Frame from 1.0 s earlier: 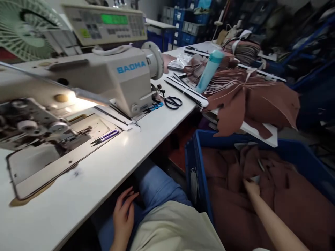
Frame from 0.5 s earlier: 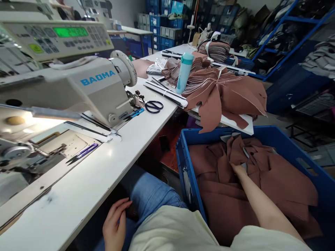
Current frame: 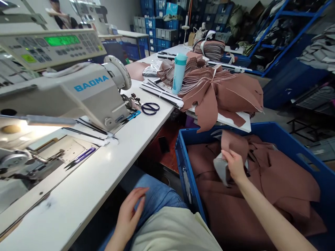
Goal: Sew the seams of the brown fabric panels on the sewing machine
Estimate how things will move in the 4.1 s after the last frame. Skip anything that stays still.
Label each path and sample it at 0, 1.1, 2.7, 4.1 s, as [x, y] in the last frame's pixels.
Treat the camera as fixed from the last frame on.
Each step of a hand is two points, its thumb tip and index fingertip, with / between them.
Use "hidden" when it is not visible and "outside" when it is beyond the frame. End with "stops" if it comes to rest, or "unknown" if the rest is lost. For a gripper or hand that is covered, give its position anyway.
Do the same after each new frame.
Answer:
brown fabric panel: [232, 153] hidden outside outside
right hand: [221, 149]/[226, 159] outside outside outside

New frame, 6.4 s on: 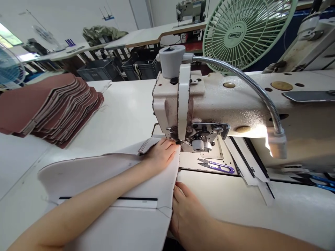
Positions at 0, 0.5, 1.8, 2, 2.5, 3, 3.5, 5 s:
brown fabric panel: [153, 190] [151, 191] [151, 185] [155, 184] [155, 180] [155, 170] [157, 160] [150, 133]
white-backed brown panel with black zipper: [109, 205] [109, 205] [122, 191] [128, 183] [127, 170] [124, 158] [124, 146] [126, 128]
left hand: [174, 150]/[178, 148] [172, 153]/[177, 152] [149, 244]/[179, 195] [142, 228]/[177, 190] [153, 210]/[174, 188] [158, 194]/[177, 181] [163, 176]/[175, 170] unknown
right hand: [166, 215]/[159, 204] [166, 217]/[162, 207] [161, 237]/[159, 223] [164, 230]/[159, 214] [166, 222]/[160, 202] [171, 214]/[165, 196] [177, 221]/[168, 181] [181, 164]/[173, 158]

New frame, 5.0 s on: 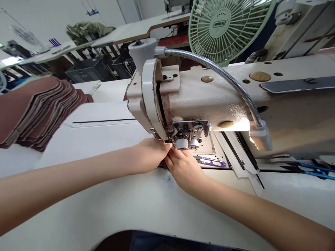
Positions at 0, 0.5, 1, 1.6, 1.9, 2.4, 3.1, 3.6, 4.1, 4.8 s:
brown fabric panel: [140, 134] [135, 128] [133, 128] [132, 127] [131, 127] [129, 123] [129, 120] [130, 121] [86, 201] [128, 200]
white-backed brown panel with black zipper: [107, 132] [102, 153] [107, 157] [112, 149] [115, 147] [120, 140] [129, 137] [130, 136] outside [91, 220]
right hand: [173, 163]/[166, 157] [172, 162]/[167, 160] [171, 160]/[167, 158] [178, 157]/[170, 156] [180, 155]/[172, 152] [177, 156]/[171, 152] [171, 161]/[166, 157] [171, 164]/[164, 161] [165, 172]/[151, 167] [160, 184]/[154, 182]

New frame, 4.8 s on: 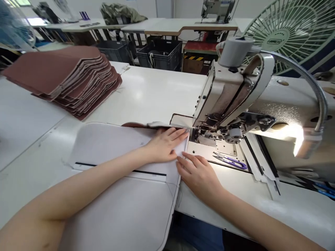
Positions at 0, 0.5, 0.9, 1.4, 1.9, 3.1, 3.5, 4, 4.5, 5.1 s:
brown fabric panel: [152, 174] [165, 177] [166, 177] [165, 180] [162, 182] [171, 175] [169, 174] [169, 176] [167, 175] [171, 170]
white-backed brown panel with black zipper: [120, 181] [130, 181] [130, 179] [126, 180] [126, 185] [147, 174] [142, 174] [137, 174] [134, 175] [144, 168]
white strip with black edge: hidden hidden [254, 155] [264, 163] outside [205, 196] [202, 198] [199, 198] [196, 197] [200, 195]
left hand: [174, 150]/[187, 135] [182, 152]/[196, 141] [183, 151]/[195, 143] [196, 179]/[190, 175] [193, 168]/[190, 163] [192, 150]/[196, 144] [190, 149]/[196, 143] [191, 146]/[196, 139] [189, 148]/[195, 142] [188, 217]/[188, 176]
right hand: [184, 167]/[178, 165] [194, 172]/[186, 169] [204, 165]/[197, 159] [261, 154]/[257, 159] outside [196, 166]/[190, 161] [195, 165]/[189, 162] [196, 161]/[191, 159] [195, 162]/[190, 160] [196, 210]/[186, 194]

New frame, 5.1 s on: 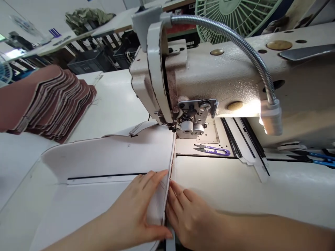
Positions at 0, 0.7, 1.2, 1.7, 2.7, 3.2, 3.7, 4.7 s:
brown fabric panel: [146, 178] [141, 161] [141, 153] [142, 141] [142, 122] [146, 121] [146, 120] [144, 117]
white-backed brown panel with black zipper: [111, 185] [120, 169] [122, 160] [122, 150] [119, 131] [124, 127] [121, 125] [115, 117]
white strip with black edge: [171, 201] [169, 196] [171, 187] [170, 170] [170, 142] [171, 137] [171, 138] [173, 141]
left hand: [167, 223]/[166, 179] [152, 208]/[173, 172] [163, 191]/[175, 161] [167, 176]/[177, 158] [161, 161]/[169, 154] unknown
right hand: [170, 216]/[165, 198] [172, 201]/[164, 184] [170, 191]/[168, 177] [172, 183]/[169, 174] [172, 166]/[169, 159] [175, 157]/[169, 149] [174, 157]/[167, 149] [174, 165]/[168, 159]

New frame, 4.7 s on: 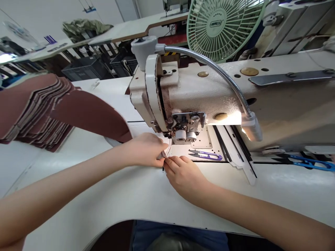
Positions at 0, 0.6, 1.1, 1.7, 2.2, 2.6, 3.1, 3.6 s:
brown fabric panel: [140, 125] [139, 126] [139, 125] [139, 124] [138, 121] [135, 117] [134, 118] [132, 117]
white-backed brown panel with black zipper: [113, 125] [115, 127] [118, 123] [111, 127] [108, 129] [107, 140] [115, 144] [117, 142]
left hand: [161, 159]/[159, 155] [163, 159]/[164, 152] [162, 147]/[166, 148] [164, 153]/[163, 150] [162, 147]/[164, 146] [163, 148]/[165, 152] [161, 150]/[165, 152] [163, 148]/[167, 148]
right hand: [170, 172]/[164, 165] [172, 171]/[164, 164] [172, 170]/[164, 164] [172, 169]/[167, 164] [169, 172]/[164, 158] [169, 170]/[167, 161] [171, 164]/[165, 157] [169, 159]/[164, 155]

